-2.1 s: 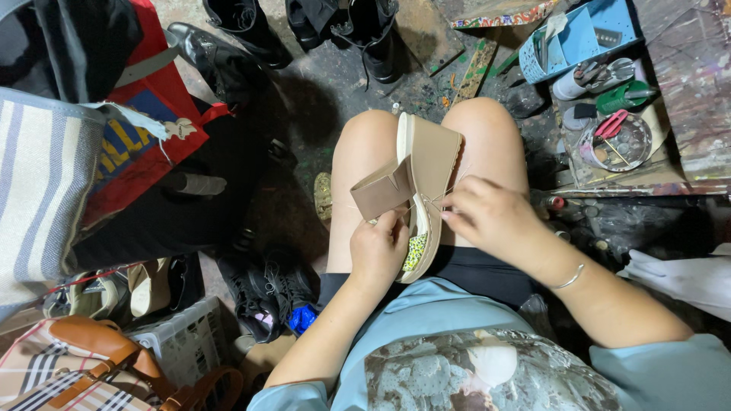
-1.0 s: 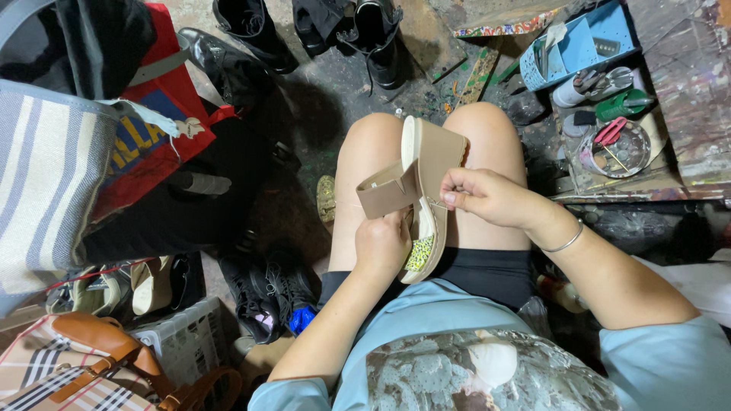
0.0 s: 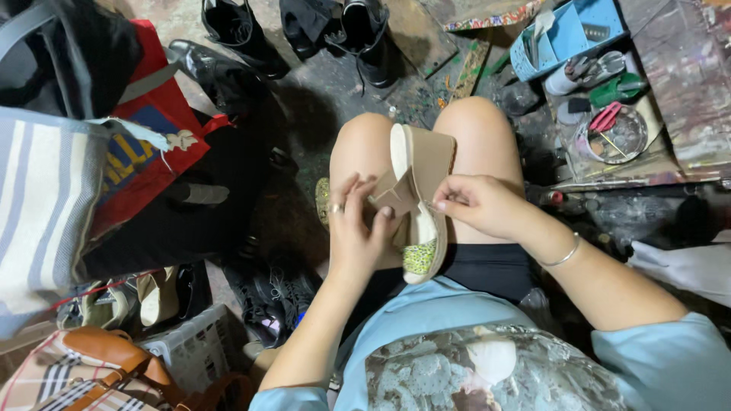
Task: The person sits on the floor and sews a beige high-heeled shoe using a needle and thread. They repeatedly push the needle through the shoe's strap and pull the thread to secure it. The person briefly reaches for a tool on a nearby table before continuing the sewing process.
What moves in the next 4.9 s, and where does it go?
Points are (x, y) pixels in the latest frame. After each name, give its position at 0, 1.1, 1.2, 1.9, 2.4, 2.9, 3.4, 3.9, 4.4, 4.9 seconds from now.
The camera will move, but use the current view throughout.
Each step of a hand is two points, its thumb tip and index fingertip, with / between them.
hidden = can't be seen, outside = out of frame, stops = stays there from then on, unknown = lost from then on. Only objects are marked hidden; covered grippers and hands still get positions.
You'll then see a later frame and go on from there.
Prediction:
wooden-handled sewing awl: hidden (527, 206) (523, 206) hidden hidden (523, 211) (518, 187) (519, 191) (520, 208) (521, 226)
left hand: (383, 214)/(374, 189) (414, 198)/(405, 193) (415, 200)/(405, 196) (428, 217)/(423, 209) (421, 221)/(416, 214) (410, 180)/(400, 176) (426, 154)/(424, 143) (446, 207)/(442, 181) (404, 219)/(402, 212) (400, 247)/(405, 240)
right hand: (438, 208)/(436, 208) (441, 209)/(434, 201) (436, 211)/(432, 205) (436, 209)/(437, 207) (432, 208)/(437, 202) (438, 194)/(439, 188) (442, 209)/(432, 197) (447, 204)/(430, 193) (439, 223)/(439, 214) (444, 237)/(449, 232)

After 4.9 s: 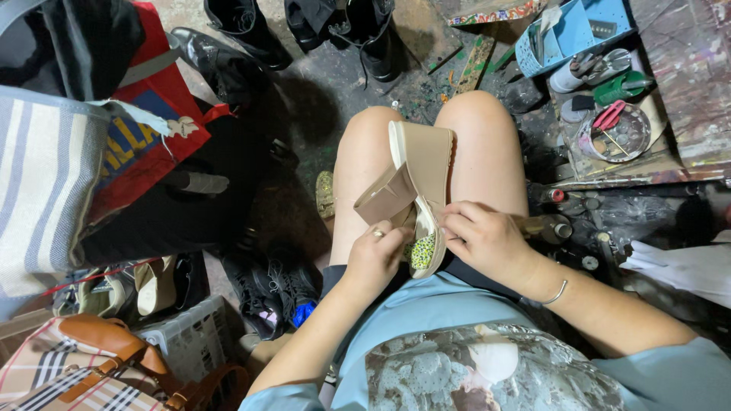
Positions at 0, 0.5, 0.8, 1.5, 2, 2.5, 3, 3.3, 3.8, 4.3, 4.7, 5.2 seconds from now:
beige wedge sandal: (417, 192) (414, 193) (415, 196) (414, 209) (414, 209) (431, 202) (432, 198) (426, 206) (419, 205) (410, 218) (412, 222) (426, 209)
wooden-handled sewing awl: (525, 225) (518, 227) (517, 227) (519, 239) (516, 236) hidden hidden hidden hidden hidden hidden hidden
small white thread snips: hidden hidden hidden hidden hidden outside outside outside outside (422, 220) (428, 222) (486, 234)
left hand: (402, 243)/(407, 236) (398, 228)/(395, 231) (410, 228)/(406, 225) (404, 237)/(408, 225) (403, 249)/(404, 244) (398, 243)/(402, 238) (400, 241)/(401, 232) (398, 245)/(397, 240) (395, 250)/(393, 247) (396, 252)/(392, 251) (398, 251)/(392, 251) (434, 210)/(432, 205)
right hand: (447, 234)/(452, 229) (441, 237)/(440, 230) (439, 239)/(438, 229) (437, 244)/(436, 234) (438, 243)/(437, 234) (487, 208)/(474, 178) outside outside (683, 90)/(717, 70) (450, 239)/(443, 229) (452, 250)/(448, 242) (482, 245)/(486, 228)

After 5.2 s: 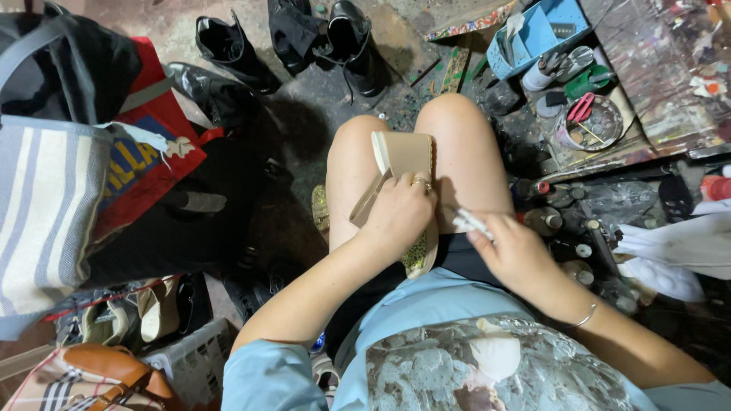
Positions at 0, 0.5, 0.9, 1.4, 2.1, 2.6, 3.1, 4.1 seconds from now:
beige wedge sandal: (405, 192) (411, 186) (425, 177) (409, 202) stops
small white thread snips: (473, 223) (438, 215) (446, 213) (662, 2) (677, 30) stops
long white thread: hidden hidden hidden hidden hidden outside (501, 10) (462, 17)
left hand: (423, 205)/(421, 201) (413, 199)/(419, 186) (409, 180)/(415, 170) (240, 160)/(225, 125) (288, 152)/(259, 107) (497, 114)/(497, 56) (356, 92)/(360, 101) (231, 137)/(235, 132)
right hand: (471, 234)/(475, 218) (440, 222)/(447, 216) (438, 218)/(444, 209) (636, 25)/outside outside (440, 129)/(448, 118) (691, 13)/(681, 17) (667, 32)/(674, 29)

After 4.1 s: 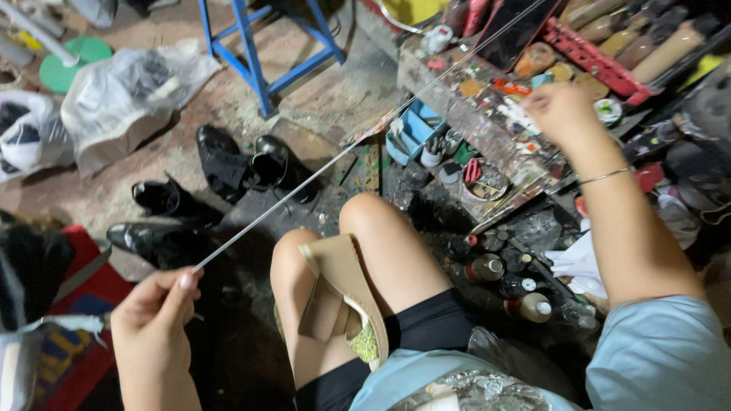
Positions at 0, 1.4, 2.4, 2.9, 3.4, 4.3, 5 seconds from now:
beige wedge sandal: (343, 299) (343, 299) (343, 299) (343, 299) (360, 273) (386, 279) (385, 281)
wooden-handled sewing awl: (533, 107) (533, 107) (533, 107) hidden hidden (392, 275) (386, 287)
small white thread snips: (521, 114) outside (547, 82) hidden hidden hidden hidden
long white thread: (360, 140) (380, 134) (210, 317) hidden hidden (321, 325) (321, 325)
left hand: (190, 276)/(194, 270) (207, 277)/(213, 271) (85, 388)/(89, 383) (255, 351)/(251, 350) (391, 320)/(364, 294) (400, 334)/(383, 299) (400, 335)/(382, 298)
right hand: (525, 108)/(530, 104) outside (554, 81)/(562, 70) unknown

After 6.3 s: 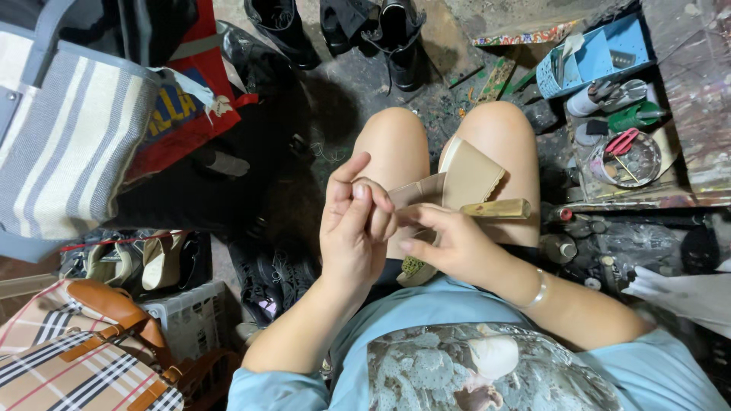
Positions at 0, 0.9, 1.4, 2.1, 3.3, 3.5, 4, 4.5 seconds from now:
beige wedge sandal: (455, 194) (442, 201) (444, 202) (436, 199) stops
wooden-handled sewing awl: (487, 210) (448, 211) hidden hidden (478, 185) (500, 179) hidden hidden
long white thread: hidden (422, 222) (426, 226) (405, 222) (405, 214) (410, 211) (420, 224) (412, 207)
left hand: (362, 187)/(365, 157) (402, 230)/(397, 232) (420, 234)/(415, 237) (389, 225)/(388, 215) (391, 219)/(390, 211) (389, 223)/(385, 224) (410, 231)/(410, 232) (401, 211)/(403, 210)
right hand: (403, 240)/(395, 223) (445, 216)/(445, 206) (457, 213)/(456, 206) (449, 216)/(442, 206) (416, 221)/(415, 225) (430, 200)/(428, 208) (448, 206)/(438, 195) (454, 207)/(446, 200)

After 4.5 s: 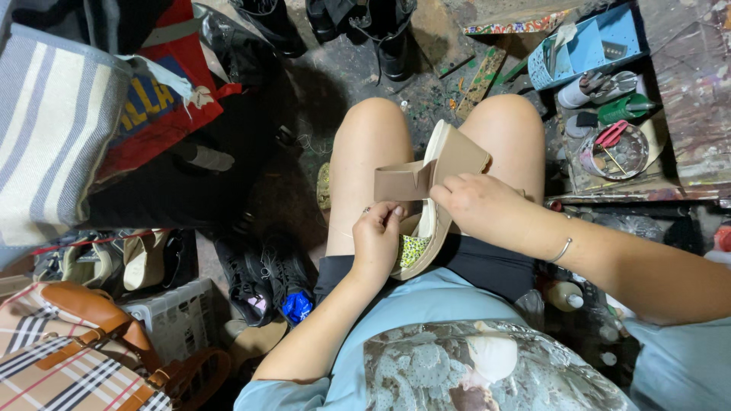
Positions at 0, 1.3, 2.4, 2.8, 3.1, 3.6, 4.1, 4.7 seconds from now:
wooden-handled sewing awl: hidden (530, 196) (527, 187) (533, 183) (550, 183) hidden hidden hidden
long white thread: (409, 205) (413, 211) (417, 213) (417, 211) (428, 207) (500, 176) (484, 188) (463, 198)
left hand: (398, 210)/(400, 210) (412, 217)/(410, 209) (418, 217)/(413, 210) (417, 214)/(412, 209) (414, 218)/(410, 213) (381, 223)/(378, 218) (309, 201)/(305, 197) (283, 196)/(278, 199)
right hand: (453, 207)/(445, 200) (462, 209)/(456, 205) (455, 210)/(453, 206) (458, 206)/(454, 203) (469, 199)/(461, 197) (654, 141)/(649, 136) (710, 113)/(701, 110) (690, 147)/(675, 146)

